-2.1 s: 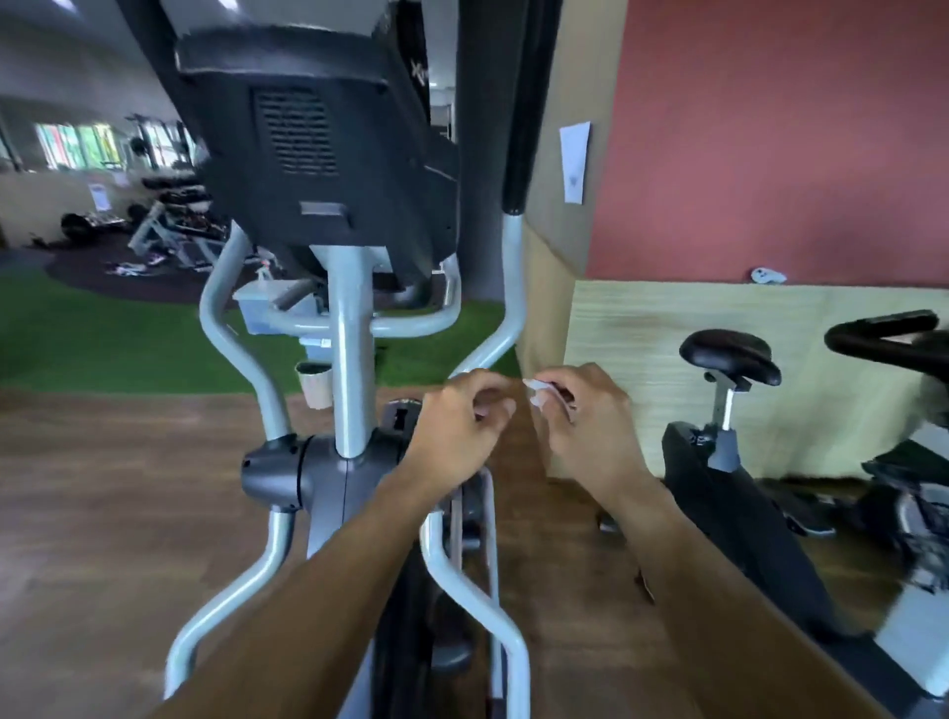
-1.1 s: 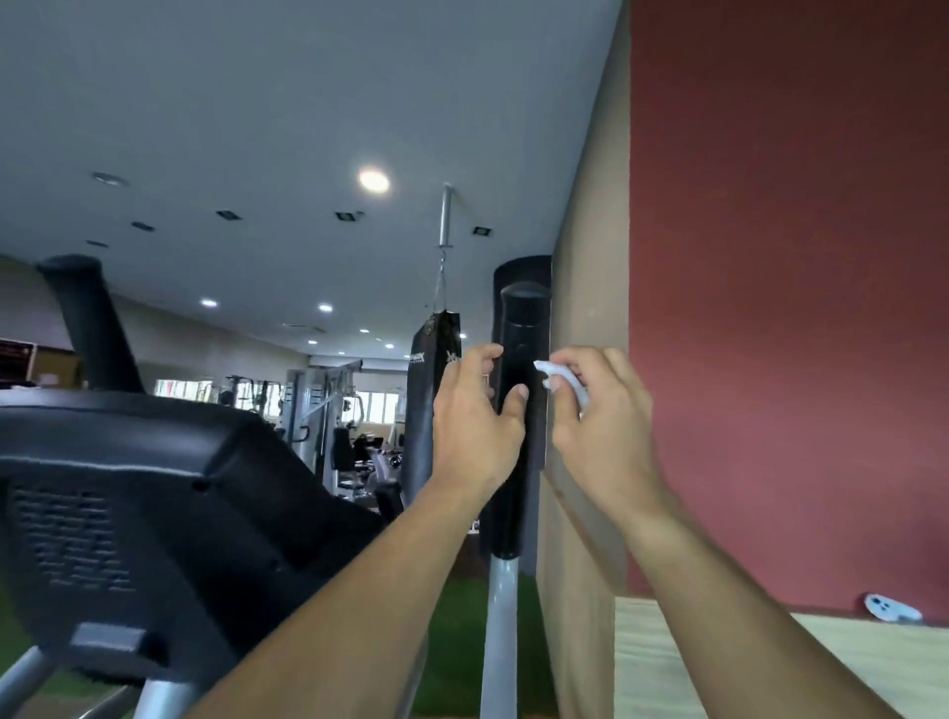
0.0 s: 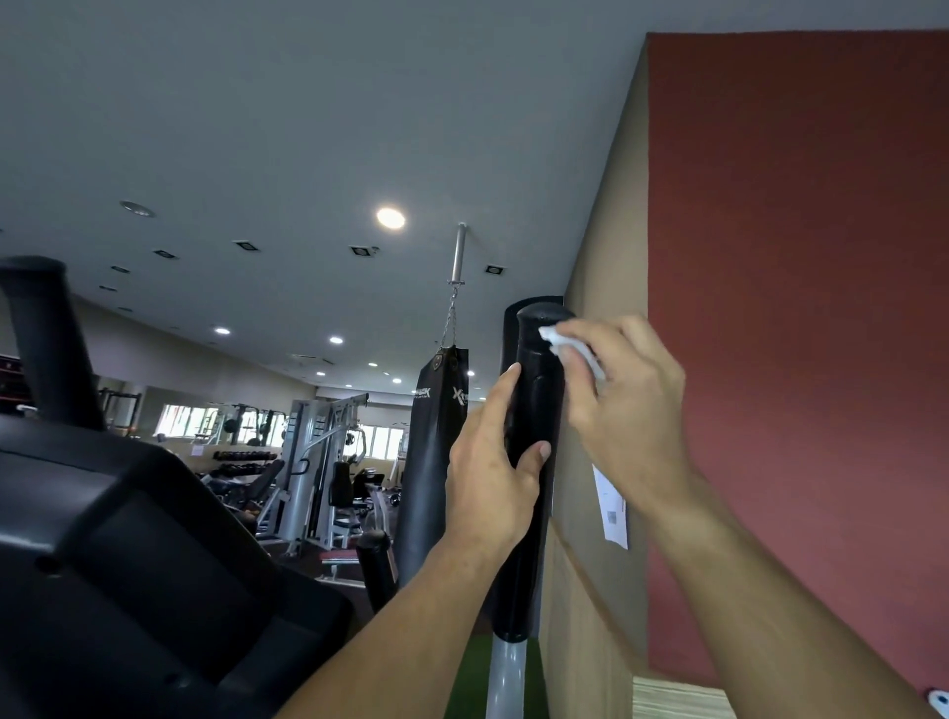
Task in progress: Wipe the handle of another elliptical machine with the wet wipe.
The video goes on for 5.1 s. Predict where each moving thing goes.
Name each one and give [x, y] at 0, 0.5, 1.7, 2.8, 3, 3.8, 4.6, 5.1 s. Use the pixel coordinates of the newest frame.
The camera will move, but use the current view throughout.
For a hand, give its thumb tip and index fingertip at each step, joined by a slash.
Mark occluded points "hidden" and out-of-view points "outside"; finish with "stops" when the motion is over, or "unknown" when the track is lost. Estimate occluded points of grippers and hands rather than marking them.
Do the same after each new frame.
white wet wipe: [565, 342] [545, 398] [546, 475] [523, 410] [521, 486] [541, 520] [541, 501] [535, 543]
left hand: [543, 447]/[515, 365] [534, 467]/[513, 388] [529, 495]/[510, 417] [523, 524]/[500, 467] [526, 536]/[498, 477] [525, 560]/[499, 490] [525, 584]/[496, 511] [517, 603]/[493, 526]
right hand: [576, 347]/[561, 325] [548, 397]/[533, 376] [553, 482]/[535, 462] [532, 420]/[523, 404] [533, 500]/[520, 480] [548, 522]/[531, 503] [548, 504]/[539, 483] [544, 548]/[533, 527]

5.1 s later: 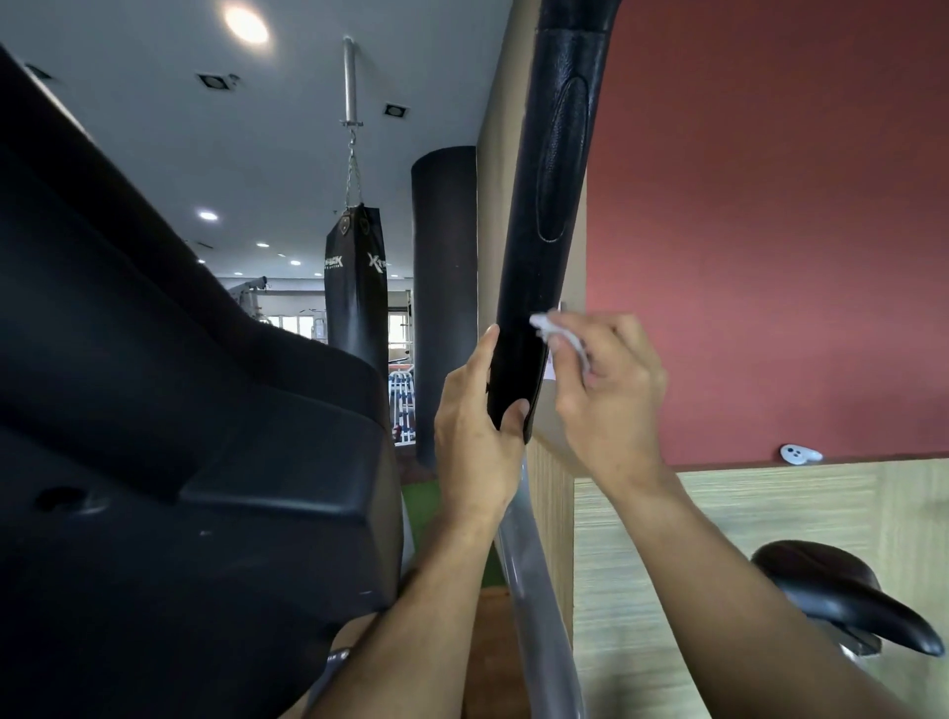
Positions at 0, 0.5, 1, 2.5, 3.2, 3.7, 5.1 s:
white wet wipe: [553, 329] [528, 374] [521, 388] [535, 429] [513, 432] [521, 442] [531, 397]
left hand: [522, 406]/[492, 325] [519, 414]/[487, 340] [516, 433]/[486, 360] [510, 449]/[483, 364] [505, 449]/[483, 365] [509, 450]/[484, 364] [513, 426]/[484, 358]
right hand: [563, 333]/[549, 310] [544, 388]/[532, 366] [538, 401]/[523, 381] [548, 434]/[531, 417] [527, 446]/[512, 429] [533, 450]/[513, 437] [539, 403]/[527, 388]

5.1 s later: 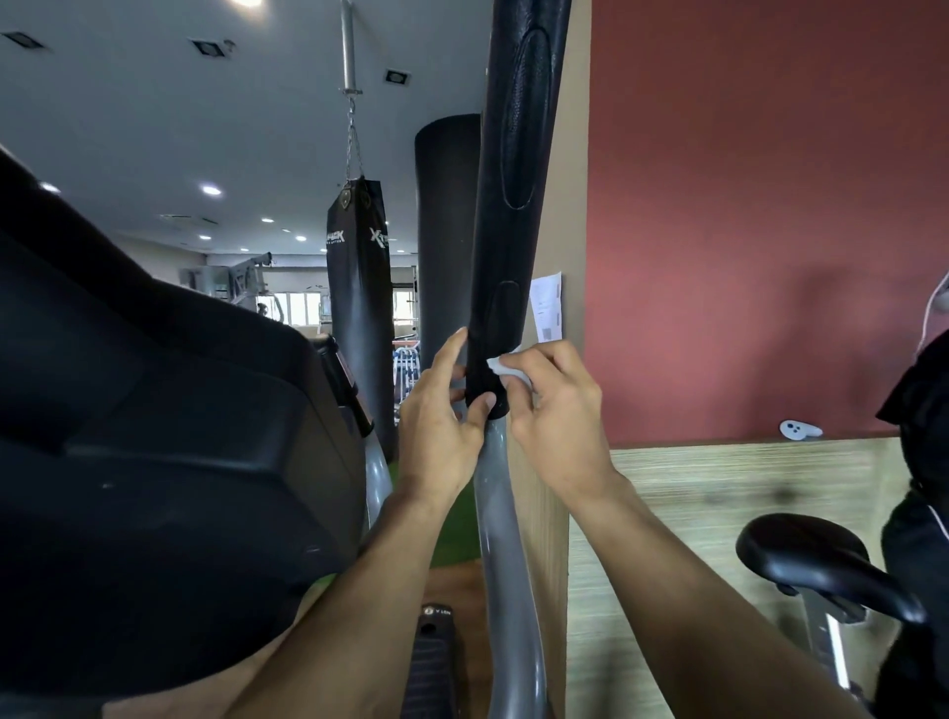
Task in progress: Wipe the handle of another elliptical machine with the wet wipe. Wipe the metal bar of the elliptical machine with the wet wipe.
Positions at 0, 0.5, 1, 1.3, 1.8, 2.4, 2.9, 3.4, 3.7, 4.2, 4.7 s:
white wet wipe: [506, 368] [548, 423] outside hidden hidden outside outside [641, 693] [579, 627] [503, 598] [486, 616]
left hand: [491, 397]/[461, 329] [505, 473]/[485, 414] outside unknown
right hand: [514, 373]/[502, 358] [557, 428]/[532, 410] outside unknown

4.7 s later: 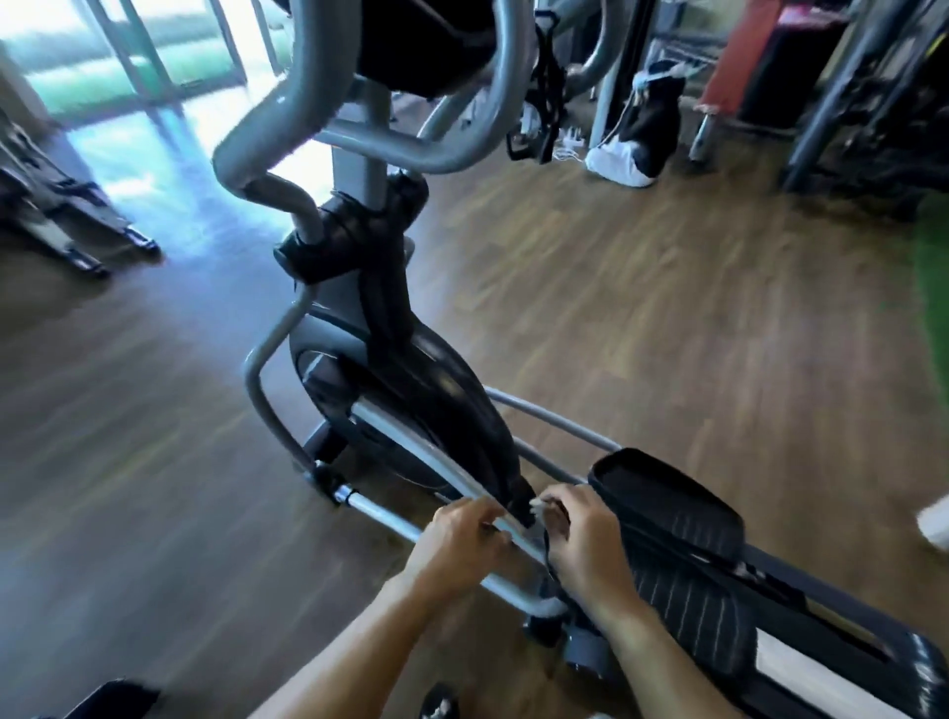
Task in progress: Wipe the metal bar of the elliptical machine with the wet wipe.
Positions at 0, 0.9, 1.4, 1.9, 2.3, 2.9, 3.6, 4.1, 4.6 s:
white wet wipe: [541, 506] [594, 52] outside outside outside outside outside outside outside
left hand: [505, 537]/[507, 517] [553, 121]/[534, 97] outside outside outside outside outside outside outside
right hand: [542, 508]/[535, 505] [616, 54]/[606, 42] outside outside outside outside outside outside outside

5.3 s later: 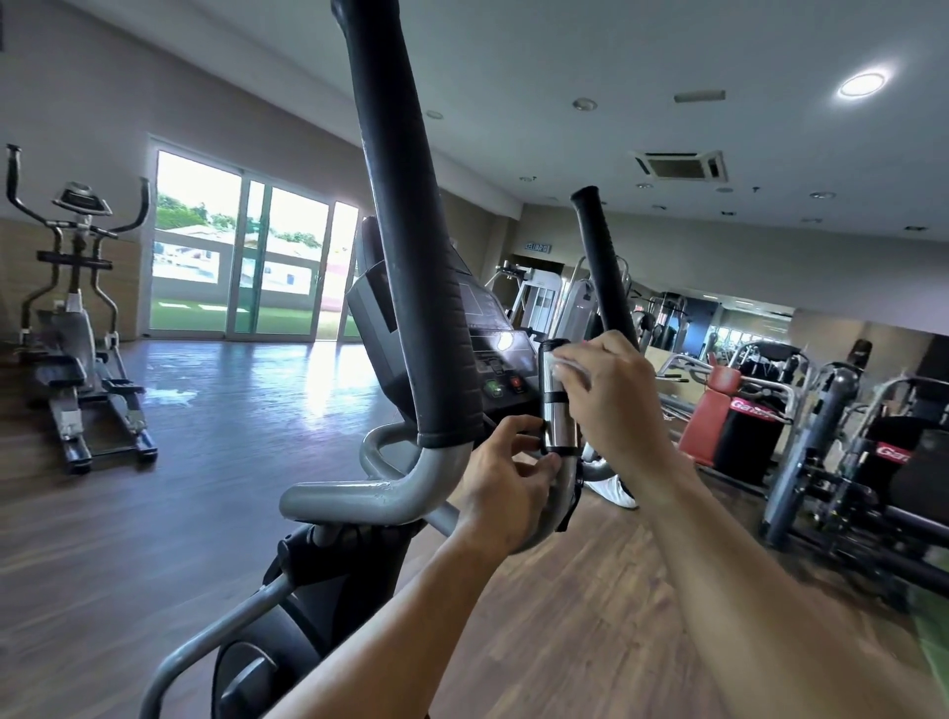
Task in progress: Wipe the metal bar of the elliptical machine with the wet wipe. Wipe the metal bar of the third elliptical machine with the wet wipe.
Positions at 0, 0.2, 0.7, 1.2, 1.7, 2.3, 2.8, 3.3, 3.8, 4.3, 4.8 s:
white wet wipe: [560, 363] [556, 374] [559, 370] [560, 443] [543, 380] [568, 435] [560, 380] [566, 422] [613, 536] outside outside
left hand: [559, 455]/[547, 429] [555, 459]/[549, 433] [559, 458]/[553, 431] [555, 460]/[549, 438] [558, 454]/[548, 433] [556, 458]/[551, 436] [560, 456]/[552, 437] [559, 463]/[556, 440] [569, 530]/[559, 511] outside outside
right hand: [560, 366]/[555, 347] [554, 374]/[548, 367] [555, 369]/[549, 356] [557, 449]/[550, 436] [549, 377]/[545, 376] [566, 435]/[559, 424] [560, 382]/[554, 366] [570, 426]/[559, 408] [614, 535]/[603, 523] outside outside

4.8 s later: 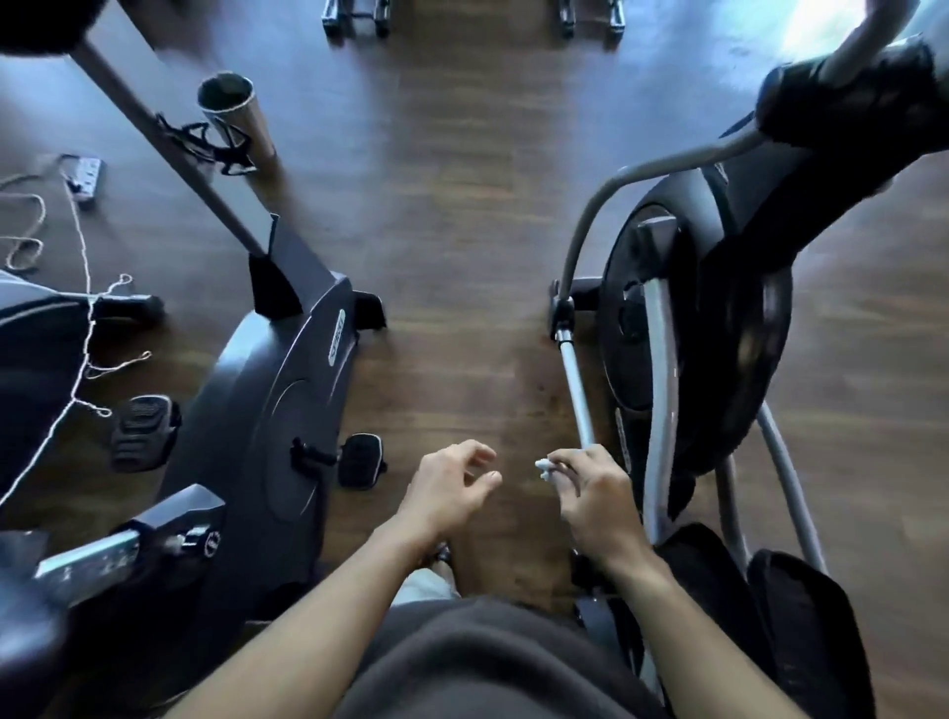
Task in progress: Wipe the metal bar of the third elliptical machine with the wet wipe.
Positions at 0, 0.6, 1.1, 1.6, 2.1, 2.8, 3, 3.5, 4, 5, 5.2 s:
white wet wipe: [549, 467] [466, 322] [475, 188] [507, 70] outside outside outside outside outside outside outside
left hand: [500, 476]/[495, 461] [438, 325]/[437, 321] [452, 188]/[451, 190] [488, 69]/[488, 70] outside outside outside outside outside outside outside
right hand: [554, 475]/[545, 462] [476, 326]/[470, 318] [480, 191]/[475, 187] [510, 72]/[508, 69] [589, 0]/outside outside outside outside outside outside outside

